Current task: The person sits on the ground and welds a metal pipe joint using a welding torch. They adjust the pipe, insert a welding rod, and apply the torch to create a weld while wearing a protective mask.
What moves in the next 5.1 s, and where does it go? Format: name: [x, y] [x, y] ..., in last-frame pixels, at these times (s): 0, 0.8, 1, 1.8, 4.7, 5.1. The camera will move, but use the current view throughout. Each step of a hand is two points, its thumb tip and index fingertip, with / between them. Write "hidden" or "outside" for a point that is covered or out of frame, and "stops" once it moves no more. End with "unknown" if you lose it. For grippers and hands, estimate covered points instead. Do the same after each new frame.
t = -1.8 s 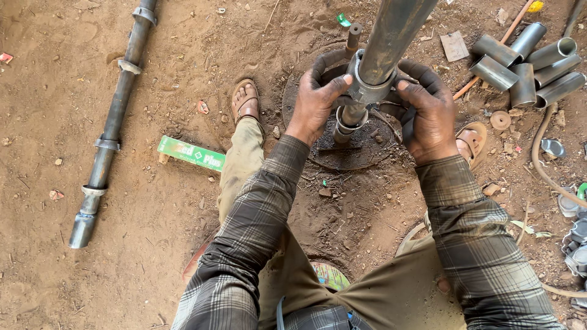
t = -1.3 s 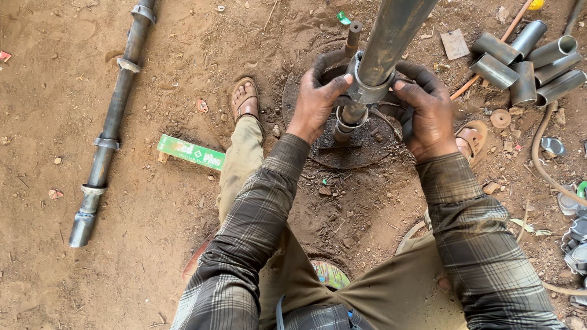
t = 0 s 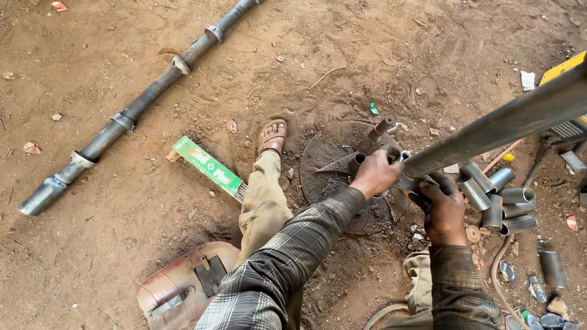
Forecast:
long steel pipe with cup collars: [482, 136] [485, 132] [478, 133] [358, 202] hidden [414, 103]
welding torch (electrode holder): hidden hidden hidden hidden [382, 251] [371, 238]
left hand: [398, 163]/[394, 158] [393, 165]/[389, 152] [388, 166]/[384, 149] [314, 153]/[312, 151] [428, 181]/[426, 157] [432, 161]/[430, 133]
right hand: [426, 185]/[425, 170] [420, 184]/[416, 173] [418, 185]/[416, 170] outside [376, 257]/[385, 241] [369, 247]/[378, 236]

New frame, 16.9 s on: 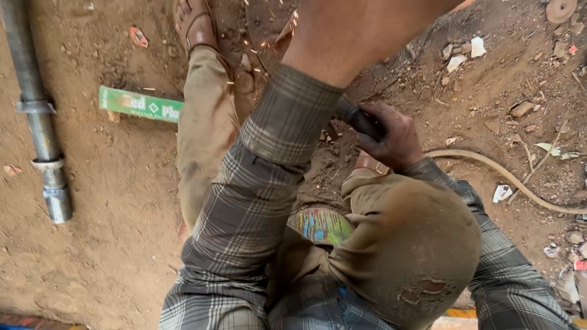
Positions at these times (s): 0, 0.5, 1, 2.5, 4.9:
welding torch (electrode holder): [360, 119] [450, 131] [457, 151] hidden [459, 160]
right hand: [360, 133]/[366, 109] [447, 149]/[460, 131] [458, 141]/[477, 133] outside [439, 160]/[451, 136]

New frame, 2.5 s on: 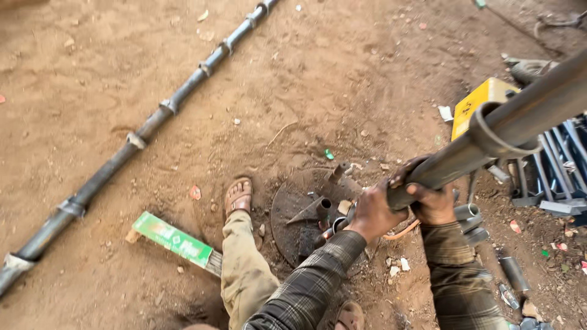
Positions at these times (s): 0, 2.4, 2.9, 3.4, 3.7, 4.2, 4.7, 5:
long steel pipe with cup collars: [482, 142] hidden [368, 244] [394, 216] [415, 195] stops
welding torch (electrode holder): hidden outside outside outside outside outside outside [472, 317]
right hand: [408, 189]/[410, 168] [415, 307]/[417, 295] [424, 311]/[426, 301] outside outside outside outside [481, 315]/[473, 296]

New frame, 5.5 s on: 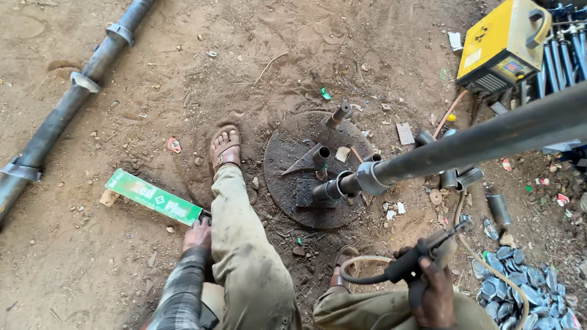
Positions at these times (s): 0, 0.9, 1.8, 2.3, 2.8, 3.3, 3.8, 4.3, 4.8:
welding torch (electrode holder): [424, 257] [435, 280] [373, 316] [360, 314] [393, 290] [380, 276] [363, 292] [360, 294] [363, 314]
welding rod: hidden [201, 298] [242, 300] [225, 260] [328, 190] [319, 195] [330, 209] [334, 209] [334, 226]
reddish-brown welding mask: [211, 304] [211, 304] [211, 304] [211, 304] [211, 304] outside [184, 318] [47, 298] [91, 206]
left hand: [216, 225]/[209, 223] [248, 190]/[242, 186] [338, 302]/[344, 285] [332, 288]/[330, 282] [210, 289]/[196, 271] [151, 328]/[139, 318] [166, 317]/[155, 313] outside/[28, 326] [47, 276]/outside
right hand: [427, 262]/[420, 242] [448, 294]/[431, 267] outside/[359, 307] outside/[356, 290] [388, 313]/[389, 291] [372, 294]/[377, 273] [364, 314]/[372, 281] [361, 322]/[366, 282] outside/[372, 302]

